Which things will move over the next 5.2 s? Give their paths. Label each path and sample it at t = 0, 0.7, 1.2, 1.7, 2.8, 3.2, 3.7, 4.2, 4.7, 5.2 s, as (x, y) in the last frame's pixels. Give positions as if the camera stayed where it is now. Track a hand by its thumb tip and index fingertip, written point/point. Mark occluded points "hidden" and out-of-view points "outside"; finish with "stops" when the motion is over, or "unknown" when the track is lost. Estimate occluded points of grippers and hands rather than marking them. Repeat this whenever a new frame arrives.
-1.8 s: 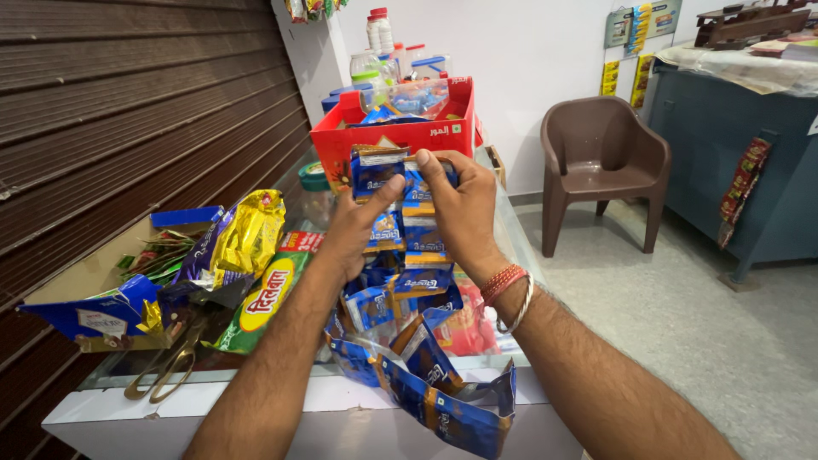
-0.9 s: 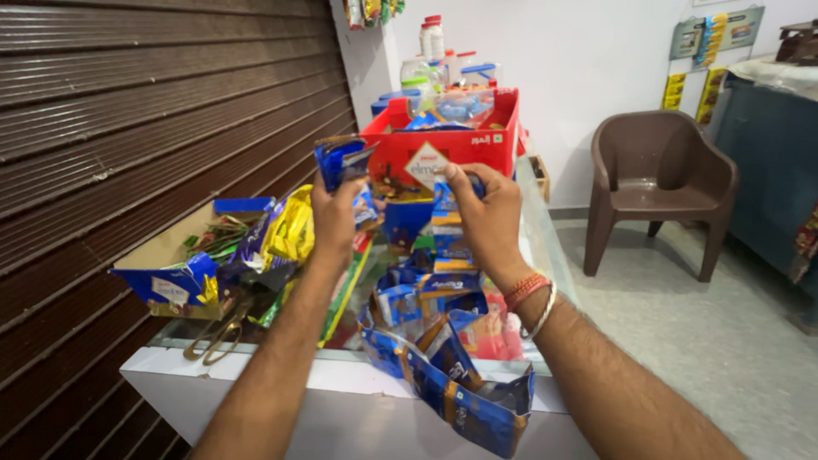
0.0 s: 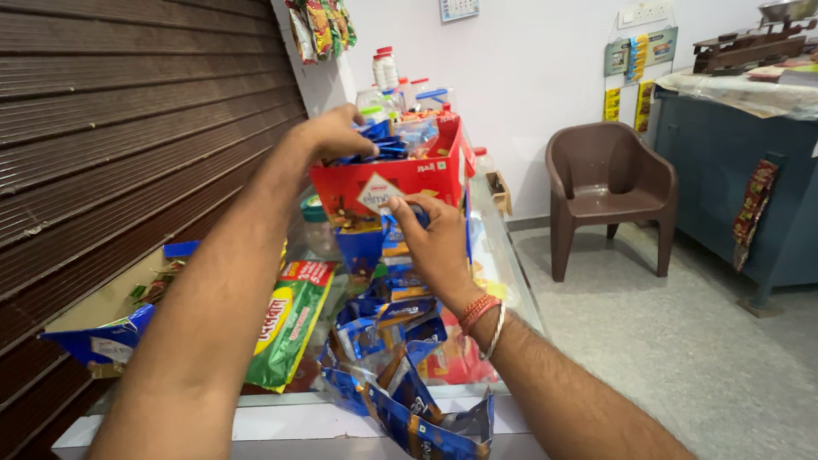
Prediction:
left hand: (369, 155)/(356, 125) (386, 142)/(375, 130) (388, 216)/(388, 215) (359, 211)/(358, 213) (337, 205)/(343, 196) (335, 207)/(340, 203) (335, 206)/(339, 200) (331, 206)/(338, 203) (327, 203)/(337, 203) (322, 201)/(337, 201)
right hand: (394, 201)/(397, 209) (394, 200)/(396, 205) (401, 194)/(401, 203) (391, 207)/(390, 210) (359, 253)/(360, 265) stops

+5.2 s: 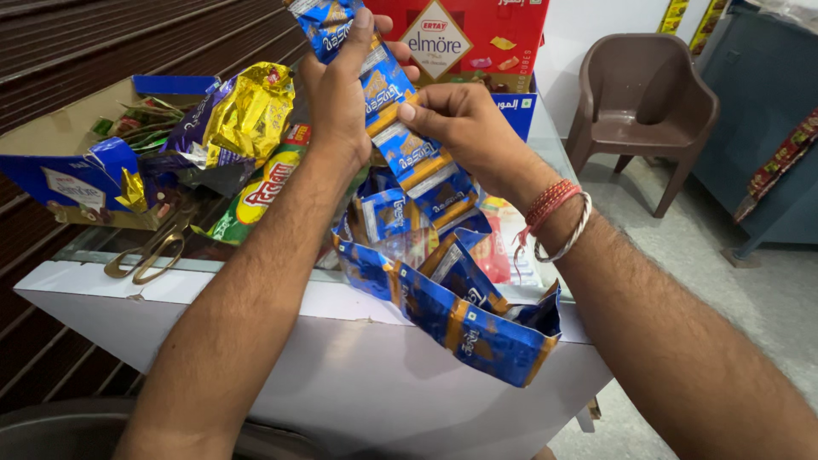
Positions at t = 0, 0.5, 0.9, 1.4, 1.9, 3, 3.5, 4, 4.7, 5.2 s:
long strip of blue sachets: (435, 215) (433, 213) (433, 212) (431, 217) (430, 220) (434, 228) (432, 234) stops
left hand: (363, 14)/(380, 26) (358, 16)/(377, 30) (358, 22)/(375, 37) (352, 9)/(374, 26) (353, 18)/(374, 34) (340, 22)/(349, 28) (334, 21)/(343, 25) (324, 29)/(336, 36) (322, 34)/(339, 42) (318, 36)/(335, 42)
right hand: (401, 110)/(397, 126) (398, 107)/(396, 122) (400, 103)/(402, 107) (390, 117)/(392, 119) (384, 126)/(397, 125) (382, 125)/(386, 125) (378, 131)/(387, 127) (382, 126)/(389, 127) (387, 128)/(391, 129) (389, 126)/(393, 126)

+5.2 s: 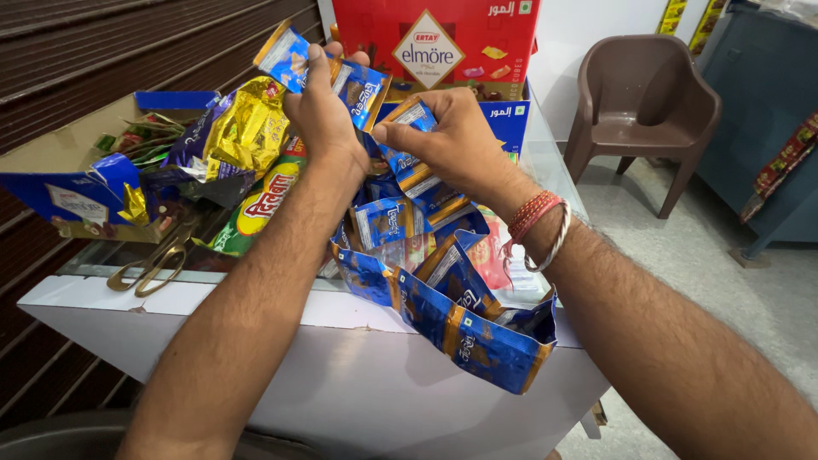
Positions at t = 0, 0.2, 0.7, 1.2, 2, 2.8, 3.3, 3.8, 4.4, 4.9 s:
long strip of blue sachets: (428, 243) (433, 242) (447, 228) (445, 220) (426, 219) (418, 231) (417, 230) (396, 237) (396, 237) (404, 234)
small bunch of blue sachets: (325, 77) (282, 70) (383, 84) (391, 85) (347, 50) (335, 63) (336, 67) (312, 65) stops
left hand: (311, 48)/(328, 53) (273, 47)/(294, 48) (388, 40)/(405, 36) (442, 90)/(432, 45) (386, 41)/(378, 24) (347, 33)/(363, 33) (343, 37)/(359, 38) (313, 43)/(329, 41) (299, 47)/(313, 44) (317, 37)/(319, 47)
right hand: (382, 134)/(386, 135) (388, 125)/(396, 122) (428, 58)/(427, 72) (462, 33)/(460, 56) (396, 117)/(384, 130) (388, 111)/(386, 124) (390, 115)/(387, 120) (387, 115)/(391, 117) (388, 111)/(397, 119) (408, 91)/(416, 110)

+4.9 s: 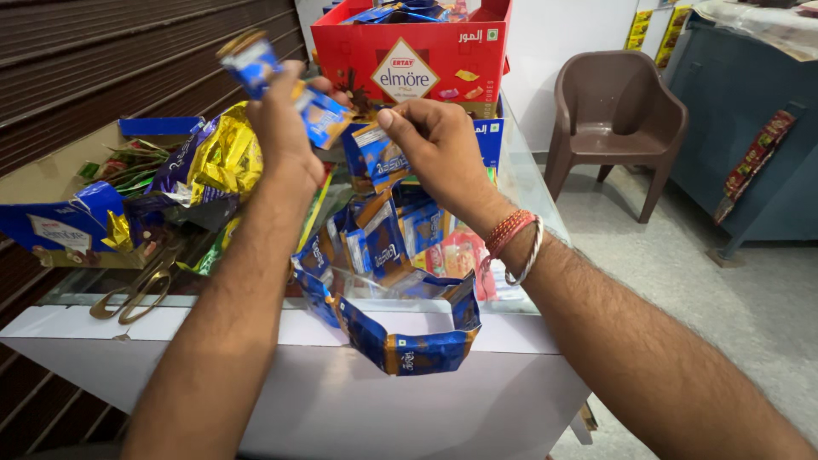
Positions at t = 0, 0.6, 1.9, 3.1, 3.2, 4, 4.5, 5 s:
long strip of blue sachets: (386, 249) (395, 225) (390, 214) (392, 213) (393, 213) (396, 215) (399, 213) (403, 219)
small bunch of blue sachets: (286, 89) (351, 102) (329, 87) (332, 72) (326, 72) (284, 71) (288, 69) (292, 66)
left hand: (296, 63)/(299, 72) (378, 81)/(377, 89) (370, 82)/(360, 75) (354, 88)/(378, 84) (357, 97)/(376, 80) (341, 63)/(338, 34) (339, 52)/(350, 35) (327, 46)/(356, 36)
right hand: (384, 113)/(393, 130) (426, 77)/(424, 108) (371, 112)/(374, 100) (362, 140)/(379, 68) (359, 138)/(384, 69) (351, 163)/(352, 138) (356, 158)/(351, 156) (359, 147)/(349, 154)

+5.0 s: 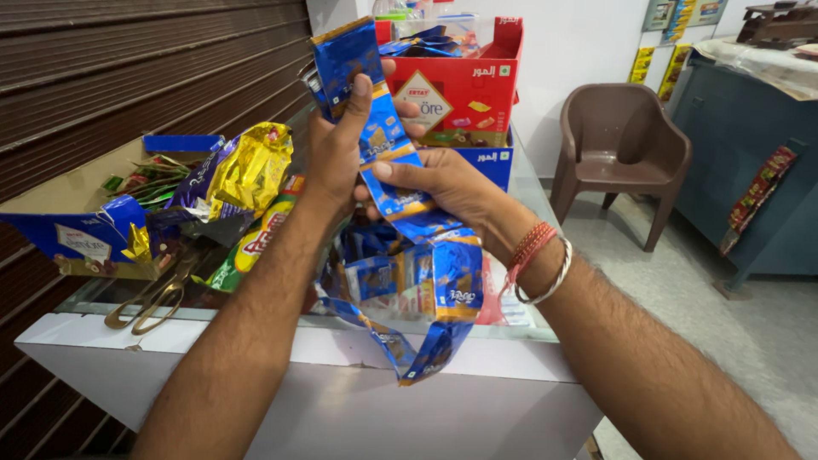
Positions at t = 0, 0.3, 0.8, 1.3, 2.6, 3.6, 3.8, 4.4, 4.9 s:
long strip of blue sachets: (422, 240) (422, 242) (416, 249) (420, 261) (423, 250) (426, 245) stops
small bunch of blue sachets: (326, 96) (330, 98) (361, 101) (366, 102) (337, 103) outside (468, 1) (432, 49) (432, 49)
left hand: (360, 80)/(385, 70) (358, 78)/(390, 73) (364, 83)/(399, 83) (363, 87)/(399, 89) (330, 82)/(357, 87) outside (439, 8)/outside (467, 31)/(466, 1) outside
right hand: (383, 172)/(373, 178) (382, 183)/(370, 176) (378, 189)/(367, 185) (376, 184)/(364, 192) (382, 172)/(376, 182) (421, 126)/(437, 148) stops

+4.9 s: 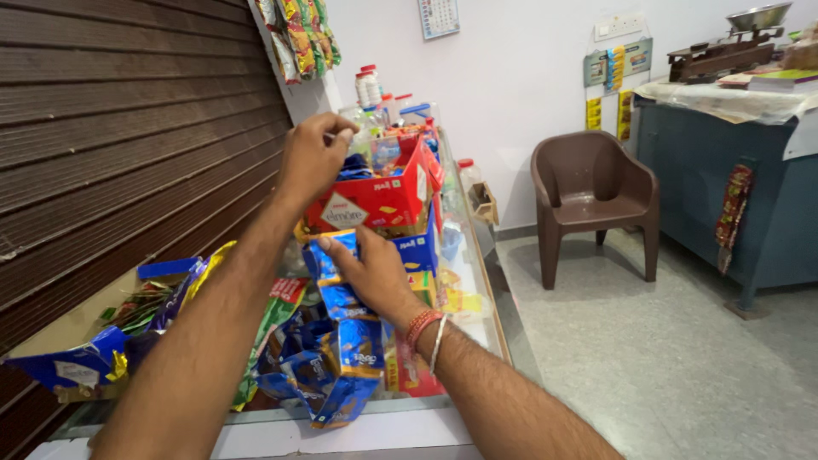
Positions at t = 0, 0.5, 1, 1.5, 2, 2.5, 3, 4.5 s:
long strip of blue sachets: (345, 332) (343, 324) (347, 323) (322, 306) (317, 303) (315, 302) (321, 304) (327, 326)
left hand: (346, 133)/(349, 131) (307, 168)/(311, 180) (343, 246)/(356, 241) (288, 203)/(305, 200) (277, 198)/(302, 197) (286, 199)/(321, 209) (285, 204)/(315, 198) (304, 209)/(332, 211)
right hand: (324, 243)/(348, 251) (341, 219)/(359, 234) (346, 214)/(363, 229) (314, 254)/(317, 260) (293, 281)/(294, 272) (297, 290)/(292, 281) (295, 288)/(295, 283) (294, 299)/(289, 301)

